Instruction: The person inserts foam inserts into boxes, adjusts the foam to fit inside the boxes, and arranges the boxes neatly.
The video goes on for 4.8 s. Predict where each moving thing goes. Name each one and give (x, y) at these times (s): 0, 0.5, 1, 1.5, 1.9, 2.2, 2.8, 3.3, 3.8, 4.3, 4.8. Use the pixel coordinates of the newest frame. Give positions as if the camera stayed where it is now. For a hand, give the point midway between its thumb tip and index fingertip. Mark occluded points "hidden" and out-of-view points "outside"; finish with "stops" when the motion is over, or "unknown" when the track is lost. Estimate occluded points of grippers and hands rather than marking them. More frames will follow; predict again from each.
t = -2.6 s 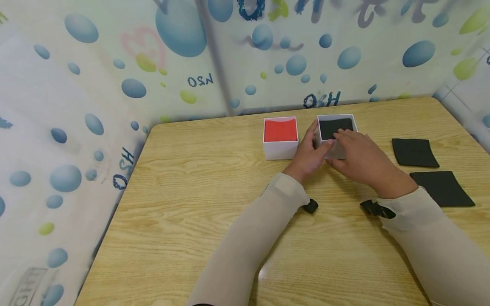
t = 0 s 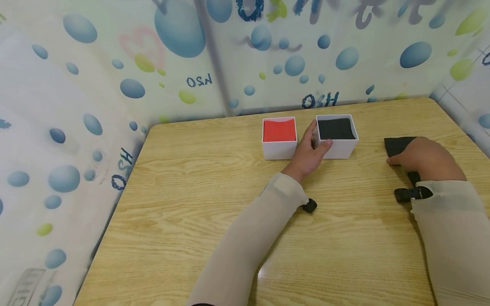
black foam sheet: (401, 146) (398, 145) (394, 144) (391, 143) (387, 133) (383, 119) (354, 123) (341, 121) stops

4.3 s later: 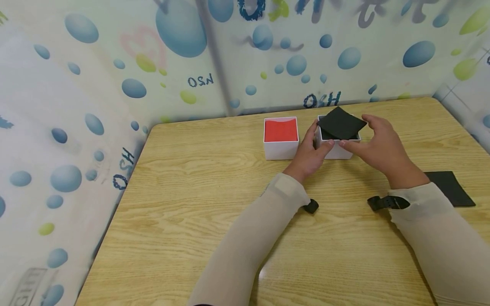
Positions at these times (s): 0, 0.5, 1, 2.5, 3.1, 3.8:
right hand: (348, 126) (347, 129) (349, 128) (346, 128) (334, 142) (332, 146)

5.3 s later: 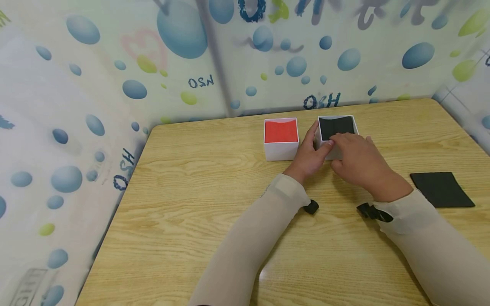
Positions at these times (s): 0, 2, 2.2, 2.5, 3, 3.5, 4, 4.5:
black foam sheet: (442, 190) hidden (426, 182) (423, 185) (416, 170) (384, 138) (348, 128) (340, 128)

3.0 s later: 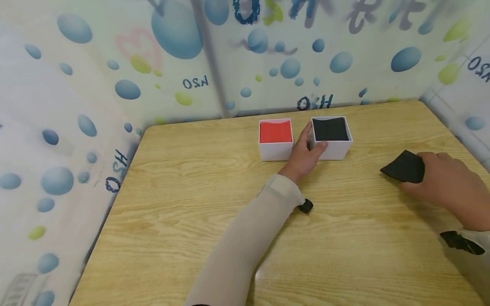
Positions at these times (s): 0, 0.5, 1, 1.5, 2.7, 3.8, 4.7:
black foam sheet: (405, 168) (375, 137) (341, 128) (333, 128) (332, 128) (330, 128) hidden
right hand: (412, 173) (375, 141) (341, 131) (333, 129) (338, 129) (331, 135) unknown

